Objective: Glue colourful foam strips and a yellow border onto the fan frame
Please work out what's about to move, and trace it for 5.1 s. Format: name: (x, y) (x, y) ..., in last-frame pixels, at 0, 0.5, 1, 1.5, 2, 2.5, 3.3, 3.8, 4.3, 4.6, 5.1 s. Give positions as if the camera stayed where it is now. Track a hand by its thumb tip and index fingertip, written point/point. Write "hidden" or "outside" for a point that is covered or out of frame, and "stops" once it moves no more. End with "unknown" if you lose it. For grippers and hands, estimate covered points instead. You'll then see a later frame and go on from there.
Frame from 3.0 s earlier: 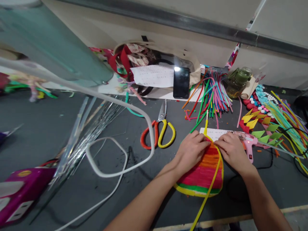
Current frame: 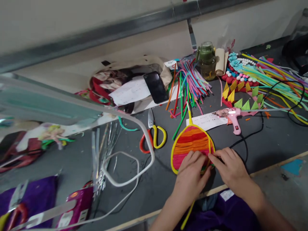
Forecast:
yellow pipe cleaner border strip: (208, 162) (211, 171) (215, 168) (217, 168) (216, 167) (213, 168) (213, 181) (211, 181) (208, 181) (207, 180) (214, 175)
left hand: (207, 166)/(209, 164) (204, 158)/(208, 150) (201, 150)/(210, 142) (199, 149)/(209, 143) (199, 149)/(209, 144) (200, 150)/(210, 144) (212, 156)/(212, 144) (212, 158)/(213, 145) (213, 158)/(214, 144) (214, 161)/(214, 145) (212, 161)/(213, 145)
right hand: (217, 161)/(208, 157) (216, 161)/(208, 155) (219, 159)/(211, 153) (221, 158)/(213, 152) (220, 158)/(212, 152) (218, 160)/(211, 155) (219, 174)/(212, 167) (216, 181)/(209, 175) (215, 179)/(210, 175) (213, 178)/(209, 174) (223, 164)/(218, 166)

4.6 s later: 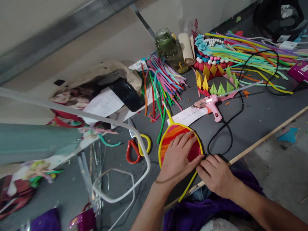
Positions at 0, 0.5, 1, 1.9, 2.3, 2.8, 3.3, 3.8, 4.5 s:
yellow pipe cleaner border strip: (196, 173) (201, 167) (201, 170) (200, 173) (195, 172) (195, 169) (192, 170) (193, 173) (196, 164)
left hand: (201, 153)/(198, 138) (200, 154)/(198, 139) (202, 158)/(199, 139) (207, 158)/(199, 138) (206, 160)/(198, 138) (206, 161)/(199, 137) (205, 161)/(197, 138) (203, 163)/(198, 137) (195, 165)/(196, 138)
right hand: (201, 170)/(197, 168) (207, 155)/(204, 157) (204, 145)/(201, 146) (203, 146)/(201, 146) (203, 145)/(197, 146) (203, 143)/(197, 145) (204, 150)/(196, 151) (206, 155)/(199, 156) (205, 156)/(200, 157)

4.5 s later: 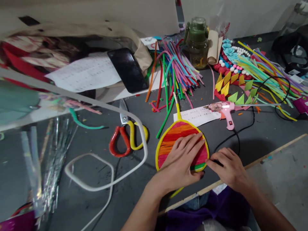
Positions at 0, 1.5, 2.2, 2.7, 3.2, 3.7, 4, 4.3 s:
yellow pipe cleaner border strip: (201, 169) (200, 171) (195, 173) (192, 173) (190, 172) (198, 170) (199, 170) (202, 168)
left hand: (198, 170)/(206, 141) (192, 174)/(206, 142) (182, 173)/(210, 142) (184, 173)/(210, 143) (184, 173)/(210, 145) (185, 173)/(209, 144) (184, 173)/(209, 143) (182, 176)/(209, 143)
right hand: (212, 163)/(206, 163) (207, 169)/(204, 171) (201, 173)/(198, 173) (196, 176)/(193, 175) (193, 173)/(192, 173) (208, 167)/(202, 168) (209, 166)/(202, 169) (212, 164)/(206, 164)

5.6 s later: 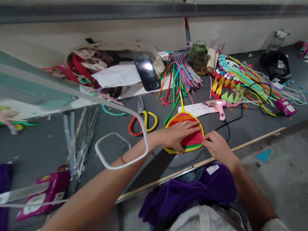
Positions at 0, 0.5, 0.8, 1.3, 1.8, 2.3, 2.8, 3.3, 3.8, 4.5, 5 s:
yellow pipe cleaner border strip: (195, 149) (192, 150) (191, 151) (187, 152) (185, 152) (192, 151) stops
left hand: (182, 151)/(201, 129) (182, 151)/(201, 129) (181, 151)/(201, 129) (180, 152)/(201, 130) (182, 153)/(201, 130) (184, 153)/(200, 131) (184, 154)/(200, 131) (184, 153)/(199, 131) (185, 152)/(200, 131) (186, 148)/(203, 132) (188, 153)/(202, 132)
right hand: (205, 143)/(201, 146) (199, 147)/(199, 149) (197, 149)/(197, 149) (190, 150)/(192, 151) (188, 150)/(190, 150) (200, 145)/(197, 148) (203, 144)/(200, 148) (203, 145)/(200, 148) (189, 163)/(185, 161) (180, 156)/(180, 161) (244, 159)/(246, 160)

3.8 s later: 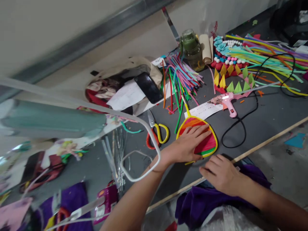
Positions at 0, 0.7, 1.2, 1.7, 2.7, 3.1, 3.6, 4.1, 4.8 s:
yellow pipe cleaner border strip: (208, 155) (208, 154) (213, 141) stops
pink hot glue gun: (227, 100) (227, 100) (227, 100) (227, 100) (224, 100) (233, 98) (228, 115) (227, 117) (226, 117)
left hand: (200, 157)/(211, 133) (200, 153)/(214, 133) (204, 157)/(214, 133) (200, 159)/(215, 135) (193, 157)/(214, 146) (193, 154)/(215, 147) (192, 149)/(215, 146) (194, 150)/(215, 145) (195, 150)/(214, 145)
right hand: (206, 171)/(201, 168) (197, 162)/(197, 167) (270, 157)/(272, 157) (304, 145)/(305, 146) (224, 108)/(228, 108) (228, 108)/(229, 103) (227, 125)/(224, 115) (225, 126)/(223, 120) (225, 126)/(223, 122)

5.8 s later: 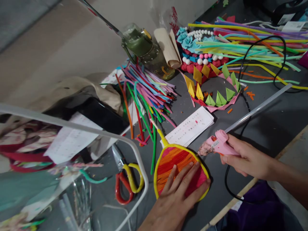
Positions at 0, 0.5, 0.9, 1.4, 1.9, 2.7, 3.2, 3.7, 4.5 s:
yellow pipe cleaner border strip: (207, 175) (207, 175) (208, 179) (208, 177) (208, 180) (208, 180) (208, 180) (208, 180) (211, 201)
left hand: (189, 196)/(210, 182) (185, 195)/(210, 182) (185, 196)/(213, 186) (180, 200)/(211, 186) (181, 200)/(212, 188) (193, 204)/(211, 188) (186, 202)/(211, 189) (187, 202)/(211, 188) (197, 200)/(213, 183)
right hand: (222, 158)/(214, 142) (224, 158)/(215, 146) (225, 160)/(215, 144) (225, 160)/(215, 141) (225, 161)/(216, 145) (226, 161)/(218, 150) (226, 161)/(223, 157) (227, 162)/(218, 148) (226, 162)/(217, 146)

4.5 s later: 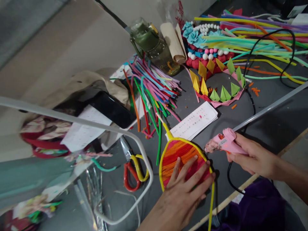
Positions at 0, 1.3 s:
left hand: (199, 190)/(215, 176) (208, 198)/(215, 176)

